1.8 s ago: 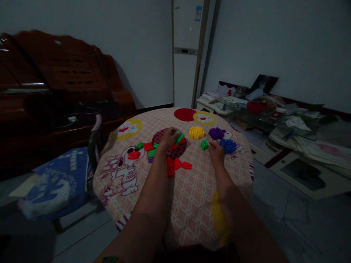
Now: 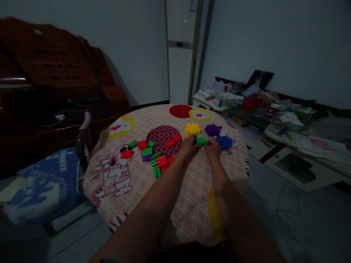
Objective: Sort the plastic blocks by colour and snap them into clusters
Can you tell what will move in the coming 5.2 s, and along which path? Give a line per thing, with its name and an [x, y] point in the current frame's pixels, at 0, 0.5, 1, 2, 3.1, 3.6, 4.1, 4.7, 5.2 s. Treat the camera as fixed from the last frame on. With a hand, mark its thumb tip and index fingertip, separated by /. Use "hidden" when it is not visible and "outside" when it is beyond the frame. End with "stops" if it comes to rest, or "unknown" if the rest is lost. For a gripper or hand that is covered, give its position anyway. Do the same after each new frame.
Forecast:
green block: [147, 151] [147, 151] [146, 155] [204, 144] hidden hidden hidden hidden hidden
green block: [157, 156] [157, 156] [157, 156] [157, 156] [154, 157] [175, 149] [192, 142] hidden hidden
left hand: [198, 147]/[197, 139] [190, 142]/[189, 133] [150, 151]/[146, 148] [205, 146]/[206, 147] [159, 155]/[158, 155] [188, 139]/[189, 134] [193, 148]/[193, 140] [182, 143]/[184, 135] [165, 162]/[168, 153]

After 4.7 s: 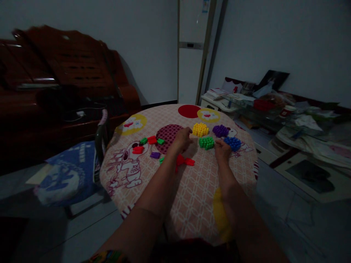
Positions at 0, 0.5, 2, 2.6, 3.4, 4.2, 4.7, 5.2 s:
green block: [162, 161] [163, 159] [203, 143] [216, 145] hidden hidden hidden hidden
green block: [165, 168] [165, 168] [165, 168] [165, 168] [165, 168] [166, 167] [188, 150] [202, 155]
left hand: [190, 142]/[192, 135] [173, 159]/[176, 151] [175, 133]/[173, 138] [170, 137]/[167, 134] [171, 136]/[171, 136] [164, 170]/[168, 164] [184, 149]/[188, 147] [198, 154]/[200, 153]
right hand: [216, 144]/[214, 141] [216, 144]/[214, 141] [207, 140]/[207, 146] [221, 142]/[220, 142] [218, 142]/[216, 147] stops

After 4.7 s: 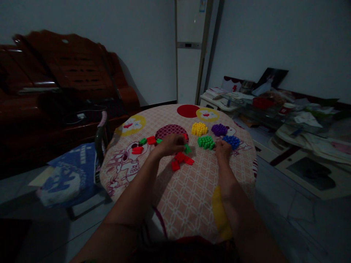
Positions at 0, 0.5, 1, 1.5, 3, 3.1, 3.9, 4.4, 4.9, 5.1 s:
green block: [187, 149] [200, 154] [198, 139] hidden hidden hidden hidden hidden hidden hidden
green block: [159, 141] [159, 141] [159, 141] [159, 141] hidden [172, 134] [201, 148] hidden hidden hidden
left hand: [183, 148]/[186, 146] [197, 154]/[199, 152] [196, 142]/[198, 138] [202, 133]/[202, 130] unknown

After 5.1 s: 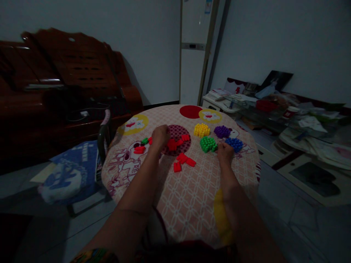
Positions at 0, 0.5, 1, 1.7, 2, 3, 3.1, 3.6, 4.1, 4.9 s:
green block: [145, 142] [147, 140] [200, 139] hidden hidden hidden hidden hidden hidden hidden
purple block: [156, 155] [156, 155] [156, 155] [156, 155] [156, 155] [156, 155] [156, 155] [157, 155] [199, 130] hidden
left hand: [168, 135]/[169, 132] [149, 137]/[148, 136] [199, 141]/[199, 139] [210, 149]/[209, 149] [211, 149]/[209, 150] [202, 146]/[203, 143] [197, 143]/[199, 139] [159, 158]/[160, 155] [199, 135]/[202, 132] [228, 132]/[229, 131]
right hand: [220, 144]/[216, 147] [220, 144]/[217, 147] [220, 144]/[217, 148] [220, 144]/[218, 149] [220, 144]/[217, 148] [222, 144]/[218, 149] [220, 149]/[217, 153] [217, 159]/[214, 163] [216, 159]/[213, 164] [216, 159]/[214, 168]

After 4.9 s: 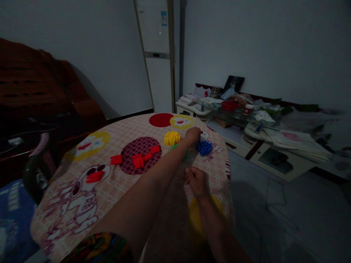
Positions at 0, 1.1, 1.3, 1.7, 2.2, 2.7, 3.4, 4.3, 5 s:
red block: [116, 159] [116, 159] [116, 159] [116, 159] [116, 159] [116, 159] [117, 160] [189, 166] hidden
red block: [138, 161] [138, 161] [141, 165] [143, 169] stops
red block: hidden hidden hidden hidden [161, 165] [183, 170] [196, 166] [193, 167] [193, 167]
left hand: [198, 136]/[199, 135] [132, 150]/[135, 148] [145, 157]/[144, 156] [147, 162]/[149, 158] [159, 170]/[162, 166] [180, 175]/[185, 169] [122, 161]/[118, 163] [187, 169]/[190, 164] [143, 157]/[136, 162]
right hand: [187, 169]/[186, 178] [187, 170]/[186, 175] [187, 170]/[187, 175] [187, 169]/[187, 174] [186, 171]/[186, 176] [184, 173]/[185, 170] [197, 168]/[198, 168] [196, 168]/[195, 167] [199, 169]/[196, 168]

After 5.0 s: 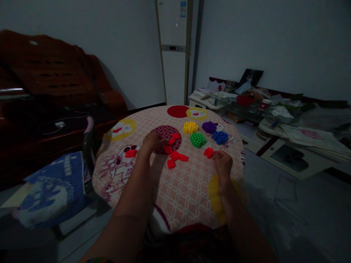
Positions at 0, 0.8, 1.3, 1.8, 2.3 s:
red block: [168, 149] [201, 150] [205, 153] stops
left hand: [166, 140]/[161, 144] [198, 150]/[201, 149] [204, 158]/[205, 152] [201, 155]/[203, 152] [200, 156]/[204, 154]

